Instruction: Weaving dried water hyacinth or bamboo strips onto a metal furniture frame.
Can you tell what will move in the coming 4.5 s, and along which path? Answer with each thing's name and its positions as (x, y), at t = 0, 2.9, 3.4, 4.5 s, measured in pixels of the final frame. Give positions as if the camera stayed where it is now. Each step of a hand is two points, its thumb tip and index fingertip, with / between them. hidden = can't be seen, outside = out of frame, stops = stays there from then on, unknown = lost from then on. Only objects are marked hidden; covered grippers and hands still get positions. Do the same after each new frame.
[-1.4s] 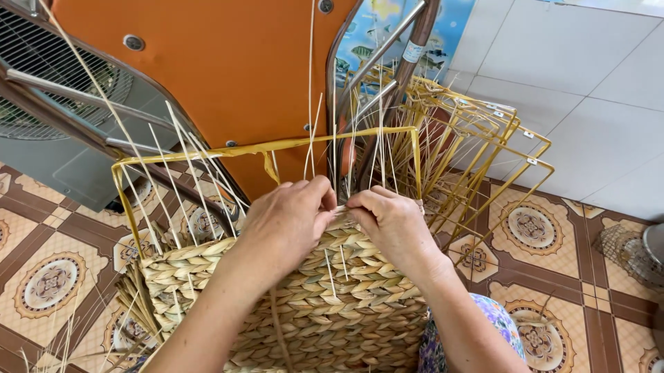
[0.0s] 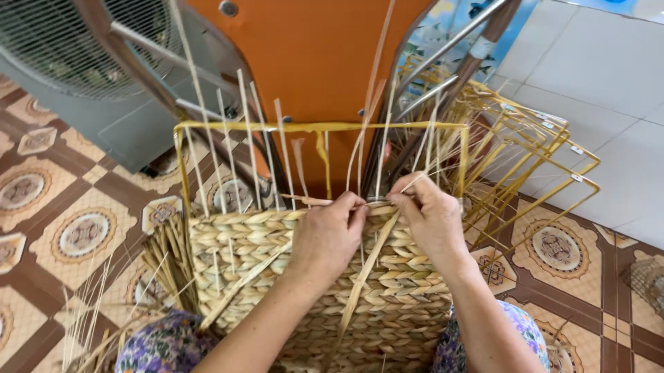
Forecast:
bunch of dried water hyacinth strands: hidden outside (263, 276) (322, 262)
single dried water hyacinth strand: (249, 280) (211, 352) stops
left hand: (368, 213)/(361, 218) outside (262, 305)/(269, 294) (319, 281)/(334, 274)
right hand: (392, 202)/(391, 194) (417, 233)/(415, 228) (318, 295)/(305, 275) (340, 303)/(335, 291)

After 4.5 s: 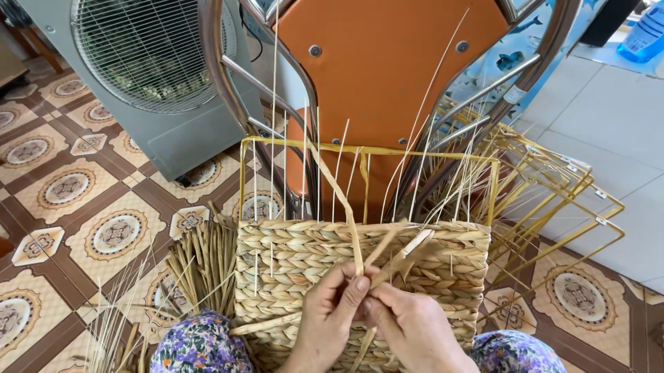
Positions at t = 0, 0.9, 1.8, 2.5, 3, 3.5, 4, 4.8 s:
bunch of dried water hyacinth strands: (361, 264) (385, 290) (377, 300) (373, 319) (378, 325) (146, 307) (330, 271) (327, 263)
single dried water hyacinth strand: (272, 323) (272, 323) (272, 323) (272, 323) (272, 323) (272, 323) (303, 272) (299, 273)
left hand: (360, 279)/(372, 275) (357, 304)/(366, 311) (372, 286)/(372, 280) (370, 285)/(372, 267) (372, 289)/(378, 277) (201, 235)/(210, 220) (427, 224)/(423, 222) (431, 267)/(415, 232)
right hand: (373, 302)/(369, 293) (396, 277)/(388, 262) (377, 288)/(377, 268) (370, 291)/(373, 308) (375, 285)/(374, 256) (447, 231)/(447, 216) (442, 237)/(441, 231) (436, 211)/(434, 209)

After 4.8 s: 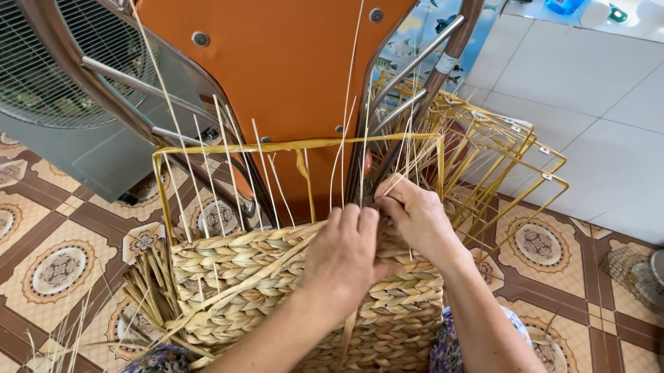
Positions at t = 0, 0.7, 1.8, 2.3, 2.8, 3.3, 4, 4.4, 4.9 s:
bunch of dried water hyacinth strands: (275, 271) (274, 265) (288, 272) (321, 266) (320, 264) (266, 264) (262, 274) (275, 238) (307, 253)
single dried water hyacinth strand: (239, 292) (206, 220) (273, 267) (221, 269) (229, 297) hidden hidden hidden hidden
left hand: (384, 258)/(364, 224) (293, 208)/(282, 201) (318, 220)/(335, 198) (326, 222)/(317, 211) (314, 233)/(315, 214) (230, 263)/(239, 246) (330, 243)/(332, 228) (300, 205)/(314, 224) (311, 213)/(323, 225)
right hand: (383, 199)/(381, 197) (354, 216)/(360, 207) (361, 207)/(353, 203) (359, 210)/(359, 202) (360, 209)/(362, 206) (360, 212)/(364, 208) (374, 218)/(362, 201) (347, 225)/(350, 218) (356, 219)/(356, 214)

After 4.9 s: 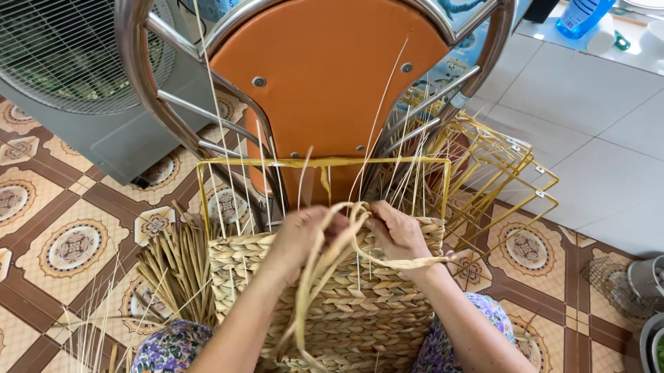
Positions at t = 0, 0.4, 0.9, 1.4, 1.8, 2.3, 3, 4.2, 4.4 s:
bunch of dried water hyacinth strands: (327, 249) (362, 249) (379, 251) (342, 239) (342, 248) (285, 251) (320, 238) (299, 221) (288, 264)
left hand: (333, 213)/(343, 224) (357, 217)/(363, 230) (372, 221)/(367, 223) (307, 226)/(278, 188) (346, 229)/(339, 220) (342, 255)/(341, 234) (312, 212)/(326, 221) (317, 233)/(293, 189) (325, 236)/(315, 224)
right hand: (372, 220)/(371, 215) (376, 220)/(376, 211) (380, 214)/(376, 207) (369, 220)/(358, 214) (363, 222)/(360, 210) (366, 214)/(366, 201) (349, 223)/(352, 221) (348, 223)/(343, 215) (348, 228)/(343, 220)

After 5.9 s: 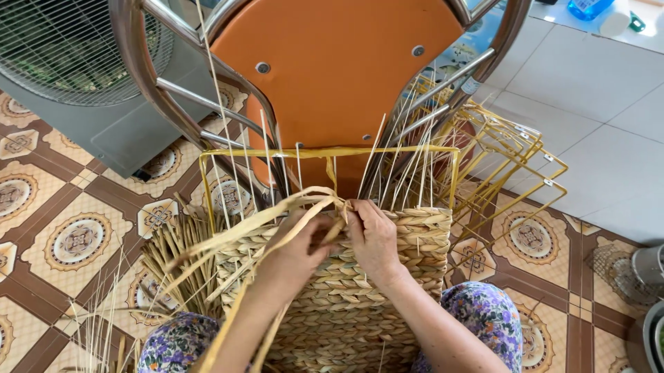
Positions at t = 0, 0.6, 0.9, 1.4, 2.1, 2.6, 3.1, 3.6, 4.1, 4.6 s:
bunch of dried water hyacinth strands: (280, 218) (306, 214) (313, 211) (319, 211) (327, 203) (292, 221) (234, 250) (243, 259) (240, 204) (268, 258)
left hand: (336, 243)/(330, 227) (331, 205)/(326, 180) (333, 199)/(339, 206) (320, 212)/(321, 206) (304, 215)/(311, 218) (271, 225)/(274, 220) (191, 256)/(198, 279) (311, 250)/(310, 235) (313, 246)/(294, 246) (321, 227)/(326, 226)
right hand: (348, 212)/(349, 206) (349, 199)/(351, 200) (350, 211)/(342, 207) (402, 217)/(393, 203) (471, 238)/(466, 228) (465, 238)/(459, 230) (467, 238)/(463, 230) (355, 216)/(346, 202) (327, 216)/(327, 208) (341, 215)/(334, 210)

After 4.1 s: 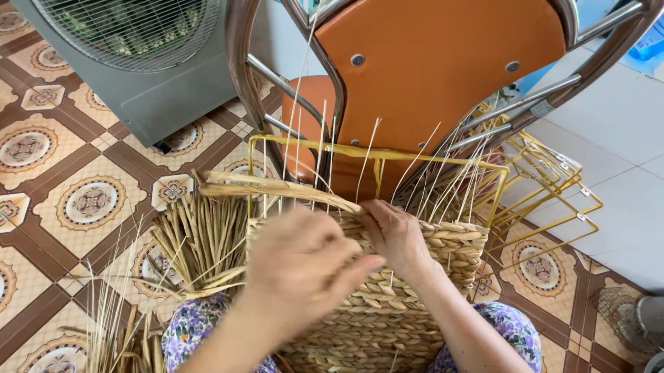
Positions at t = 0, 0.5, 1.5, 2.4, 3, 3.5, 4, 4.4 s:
bunch of dried water hyacinth strands: (285, 192) (296, 250) (276, 244) (330, 199) (303, 224) (261, 242) (290, 203) (326, 196)
left hand: (366, 245)/(343, 242) (357, 226)/(360, 226) (325, 234)/(329, 216) (339, 203)/(340, 204) (308, 221)/(305, 212) (317, 227)/(315, 223) (327, 227)/(313, 227) (323, 194)/(323, 198)
right hand: (362, 216)/(362, 208) (373, 217)/(367, 211) (366, 224)/(362, 206) (359, 209)/(356, 200) (341, 221)/(337, 207) (361, 204)/(356, 197) (332, 205)/(332, 201) (343, 201)/(339, 200)

